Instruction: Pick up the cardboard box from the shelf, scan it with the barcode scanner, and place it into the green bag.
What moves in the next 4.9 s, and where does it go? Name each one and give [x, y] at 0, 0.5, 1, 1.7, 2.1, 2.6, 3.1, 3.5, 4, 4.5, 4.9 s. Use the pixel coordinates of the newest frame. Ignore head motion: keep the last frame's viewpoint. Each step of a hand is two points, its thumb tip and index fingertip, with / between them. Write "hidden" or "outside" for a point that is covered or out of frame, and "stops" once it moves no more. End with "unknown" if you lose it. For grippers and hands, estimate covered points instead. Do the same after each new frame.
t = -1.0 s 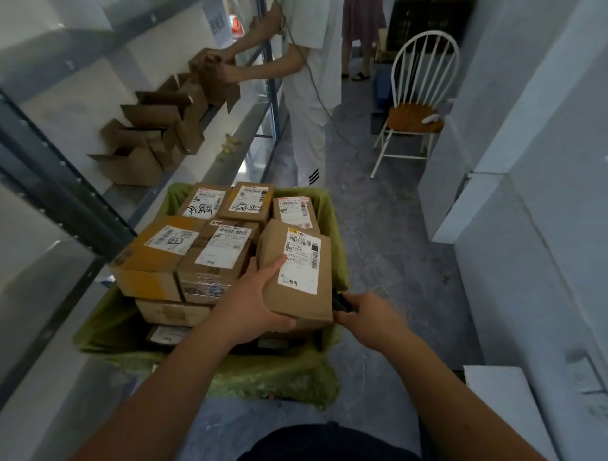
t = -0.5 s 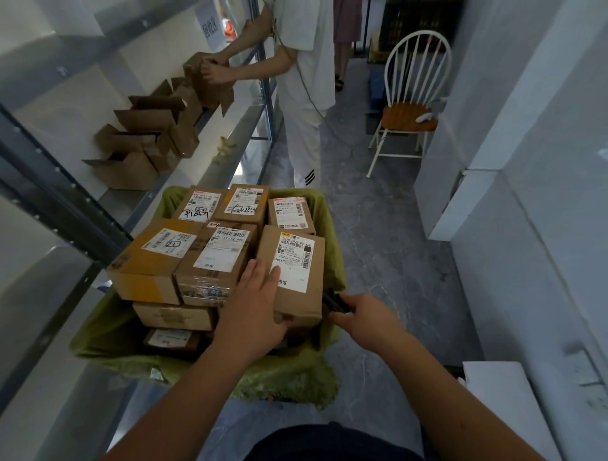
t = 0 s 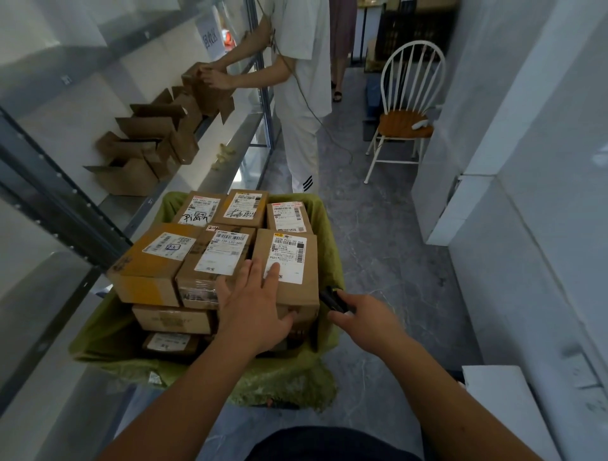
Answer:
brown cardboard box with white and yellow label: [286, 269] [288, 266] [299, 269] [323, 281] [318, 279] [296, 272] [290, 269] [281, 265] stops
black handheld barcode scanner: [334, 300] [337, 298] [343, 292] [350, 293] [353, 296] [341, 300] [335, 302] [324, 306] [331, 309] [334, 291] [319, 263]
left hand: [300, 305]/[274, 256] [301, 305]/[280, 252] [309, 309]/[291, 252] [314, 329]/[302, 260] [315, 314]/[291, 265] [287, 301]/[267, 271] [276, 296]/[265, 275] [263, 300]/[254, 278] [277, 315]/[260, 283] [294, 303]/[274, 264] [280, 278]/[258, 239]
right hand: [330, 309]/[337, 285] [333, 306]/[341, 282] [338, 301]/[346, 278] [345, 302]/[353, 279] [349, 306]/[358, 281] [337, 309]/[346, 284] [331, 311]/[339, 288] [321, 315]/[329, 290] [326, 318]/[332, 296] [328, 303]/[337, 275] [315, 274]/[323, 245]

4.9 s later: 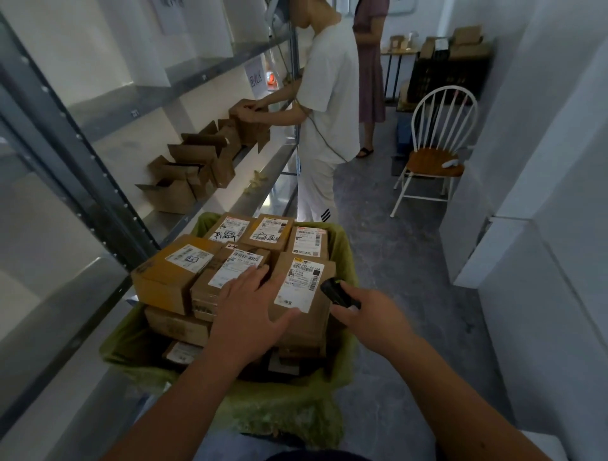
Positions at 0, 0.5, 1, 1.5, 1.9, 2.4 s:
black handheld barcode scanner: [337, 293] [242, 278] [67, 314] outside outside outside
left hand: [298, 304]/[281, 263] [214, 315]/[185, 284] [10, 360]/outside outside outside outside
right hand: [333, 303]/[342, 275] [240, 288]/[244, 256] [55, 328]/[63, 286] outside outside outside

